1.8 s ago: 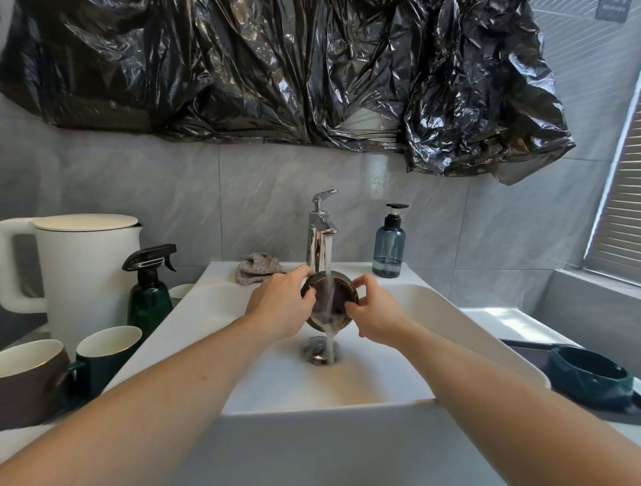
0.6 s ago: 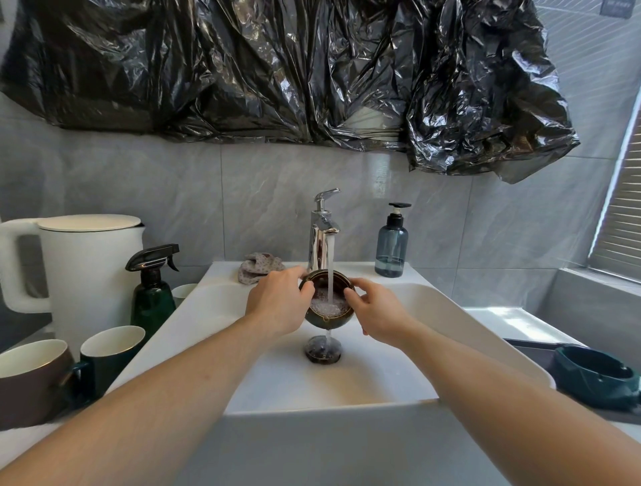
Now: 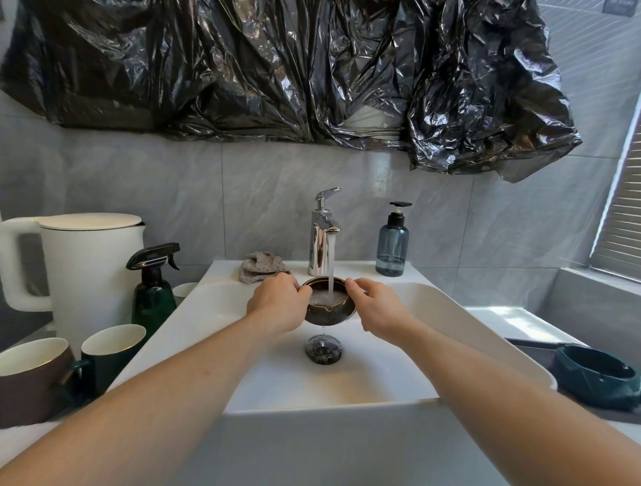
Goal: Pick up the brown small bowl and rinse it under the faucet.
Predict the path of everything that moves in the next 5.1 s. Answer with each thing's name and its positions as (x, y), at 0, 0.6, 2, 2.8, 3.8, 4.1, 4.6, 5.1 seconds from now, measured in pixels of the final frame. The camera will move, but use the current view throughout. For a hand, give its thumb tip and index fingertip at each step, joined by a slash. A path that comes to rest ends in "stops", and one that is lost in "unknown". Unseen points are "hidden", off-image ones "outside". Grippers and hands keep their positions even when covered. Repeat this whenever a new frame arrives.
small brown bowl: (327, 302) (324, 303) (333, 313) (333, 310) (330, 316) (327, 312) (325, 302) (325, 298)
left hand: (298, 286)/(297, 306) (296, 285)/(288, 298) (310, 299)/(305, 320) (314, 296)/(305, 317) (309, 298)/(298, 323) (308, 287)/(294, 299) (301, 278)/(293, 288) (303, 274)/(295, 282)
right hand: (349, 276)/(343, 288) (343, 284)/(344, 316) (353, 300)/(358, 334) (356, 296)/(362, 323) (350, 297)/(358, 325) (349, 303)/(353, 335) (342, 290)/(356, 320) (341, 294)/(352, 318)

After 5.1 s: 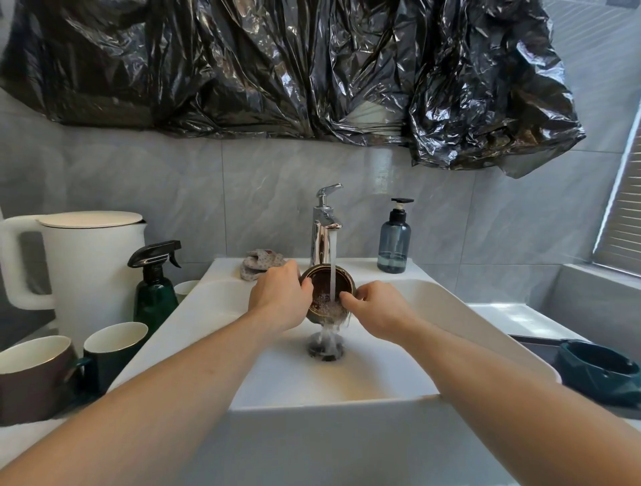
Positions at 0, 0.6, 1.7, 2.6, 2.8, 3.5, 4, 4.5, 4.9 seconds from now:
small brown bowl: (327, 295) (326, 304) (328, 333) (333, 324) (333, 325) (320, 324) (316, 305) (322, 297) (321, 293)
left hand: (304, 271)/(297, 279) (310, 276)/(301, 282) (312, 310)/(310, 316) (301, 316)/(310, 331) (301, 317)/(313, 333) (294, 314)/(302, 319) (288, 294)/(289, 283) (299, 281)/(301, 277) (301, 278)/(303, 268)
right hand: (343, 291)/(354, 315) (340, 302)/(346, 315) (350, 314)/(349, 319) (353, 305)/(358, 317) (352, 306)/(356, 317) (337, 307)/(325, 305) (333, 294)/(333, 292) (342, 285)/(337, 275) (339, 284)/(340, 271)

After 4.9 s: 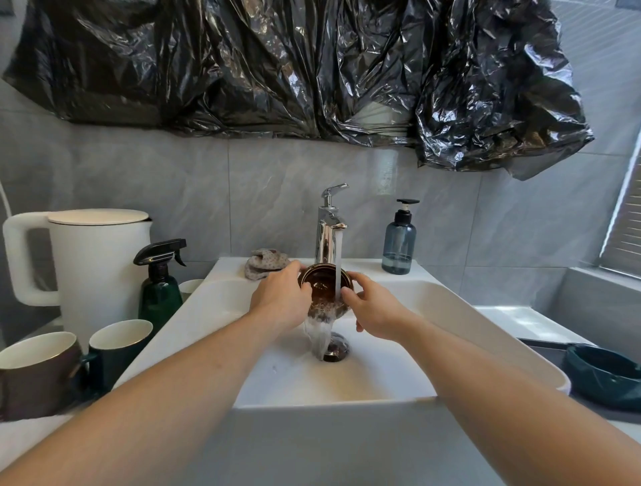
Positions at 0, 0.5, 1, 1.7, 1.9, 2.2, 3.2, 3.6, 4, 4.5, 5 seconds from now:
small brown bowl: (325, 293) (329, 297) (334, 306) (336, 304) (337, 301) (336, 299) (341, 298) (339, 310) (337, 313) (339, 310) (335, 315)
left hand: (306, 278)/(307, 268) (312, 288)/(311, 271) (317, 282)/(318, 273) (319, 291)/(317, 289) (321, 283)/(317, 284) (326, 284)/(322, 282) (326, 283)/(320, 294) (318, 285)/(317, 305) (308, 291)/(305, 311) (313, 296)/(314, 323) (302, 296)/(307, 313)
right hand: (344, 284)/(344, 271) (352, 297)/(349, 283) (348, 302)/(344, 302) (349, 302)/(345, 294) (350, 297)/(344, 289) (351, 296)/(348, 291) (359, 299)/(355, 288) (356, 308)/(346, 308) (359, 305)/(352, 317) (359, 296)/(357, 313) (357, 305)/(350, 320)

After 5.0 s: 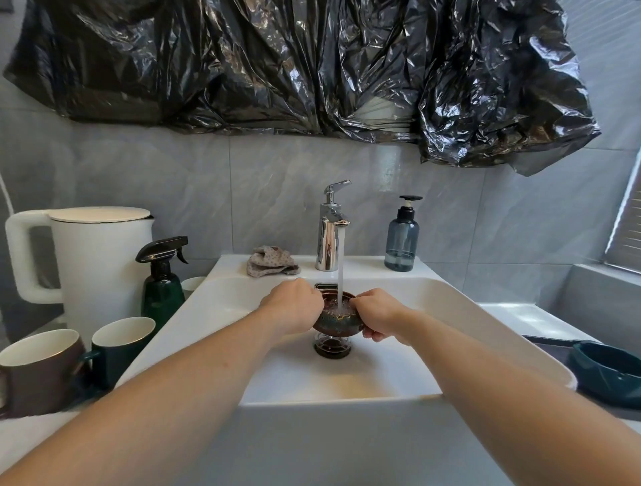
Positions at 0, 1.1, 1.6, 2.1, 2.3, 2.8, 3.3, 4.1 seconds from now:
small brown bowl: (338, 313) (340, 312) (338, 324) (336, 317) (335, 311) (337, 305) (336, 301) (341, 295)
left hand: (304, 294)/(309, 310) (310, 302)/(312, 316) (302, 319)/(305, 338) (305, 299)/(306, 308) (307, 284)/(306, 297) (315, 282)/(311, 289) (318, 289)/(309, 289) (331, 281)/(321, 282)
right hand: (360, 303)/(352, 317) (360, 295)/(352, 298) (362, 308)/(362, 320) (359, 305)/(345, 310) (360, 302)/(346, 295) (353, 300)/(348, 287) stops

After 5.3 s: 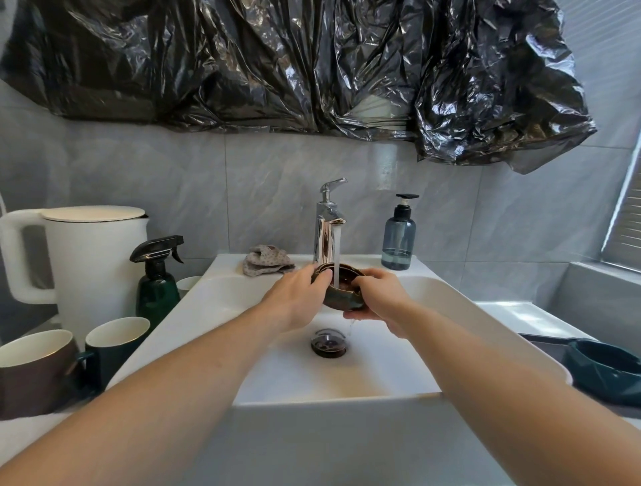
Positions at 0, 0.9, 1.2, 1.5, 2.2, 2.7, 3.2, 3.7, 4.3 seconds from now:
small brown bowl: (340, 287) (345, 285) (343, 289) (337, 289) (324, 293) (331, 303) (331, 306) (336, 304) (337, 301)
left hand: (330, 266)/(328, 277) (342, 282)/(329, 258) (343, 281)/(329, 262) (331, 267)/(323, 276) (307, 278)/(307, 282) (308, 292)/(312, 293) (311, 295)/(315, 296) (323, 289)/(328, 291) (319, 279)/(331, 274)
right hand: (355, 287)/(350, 278) (361, 291)/(344, 293) (360, 293)/(343, 301) (355, 275)/(339, 309) (334, 298)/(330, 295) (350, 297)/(343, 288) (352, 298)/(342, 289) (360, 297)/(347, 287) (354, 281)/(348, 289)

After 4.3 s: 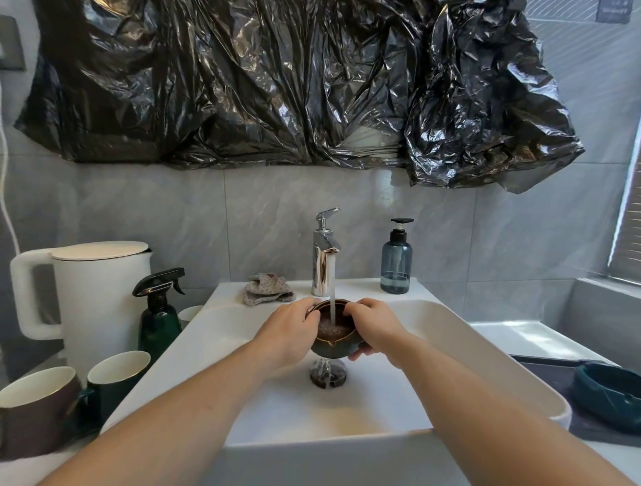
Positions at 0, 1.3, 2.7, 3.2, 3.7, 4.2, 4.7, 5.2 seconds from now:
small brown bowl: (335, 329) (331, 330) (325, 335) (321, 324) (319, 316) (318, 314) (317, 314) (316, 319)
left hand: (315, 308)/(328, 301) (310, 281)/(311, 284) (304, 320)/(303, 341) (299, 313)/(302, 328) (299, 306)/(304, 296) (300, 314)/(301, 293) (297, 316)/(300, 290) (297, 321)/(302, 298)
right hand: (350, 309)/(345, 316) (347, 309)/(338, 319) (337, 307)/(333, 317) (335, 302)/(332, 310) (334, 301)/(329, 294) (334, 310)/(330, 297) (334, 319)/(334, 300) (335, 328)/(333, 304)

